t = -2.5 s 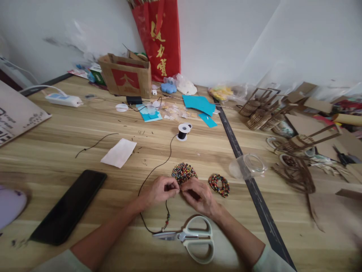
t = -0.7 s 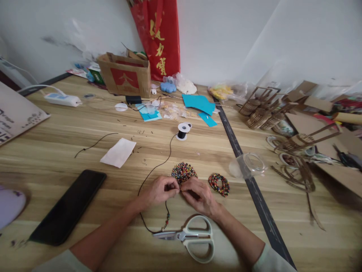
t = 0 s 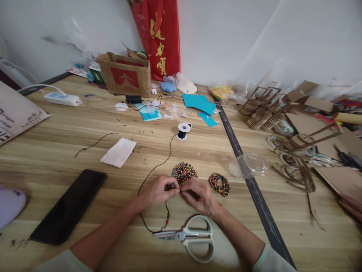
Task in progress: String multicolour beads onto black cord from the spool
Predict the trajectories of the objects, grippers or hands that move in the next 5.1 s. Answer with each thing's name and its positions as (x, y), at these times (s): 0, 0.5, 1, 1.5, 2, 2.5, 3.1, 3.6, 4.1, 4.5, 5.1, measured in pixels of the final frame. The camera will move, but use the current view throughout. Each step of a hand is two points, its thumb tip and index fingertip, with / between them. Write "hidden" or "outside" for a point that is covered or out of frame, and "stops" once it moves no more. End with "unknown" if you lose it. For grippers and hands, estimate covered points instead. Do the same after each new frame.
right hand: (183, 192)/(180, 194) (184, 192)/(181, 194) (183, 193)/(180, 194) (183, 193)/(181, 194) (183, 194)/(181, 194) (184, 195)/(181, 196) (189, 193)/(185, 192) (186, 195)/(182, 194) (193, 184)/(190, 183) (195, 180)/(191, 178) (189, 185)/(186, 186)

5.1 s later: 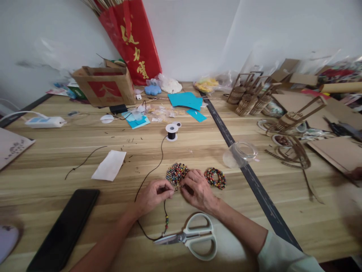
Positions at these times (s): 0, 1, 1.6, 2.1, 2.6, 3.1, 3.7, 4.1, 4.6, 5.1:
right hand: (183, 186)/(181, 188) (182, 186)/(182, 188) (181, 188)/(181, 189) (177, 198)/(173, 199) (179, 192)/(176, 194) stops

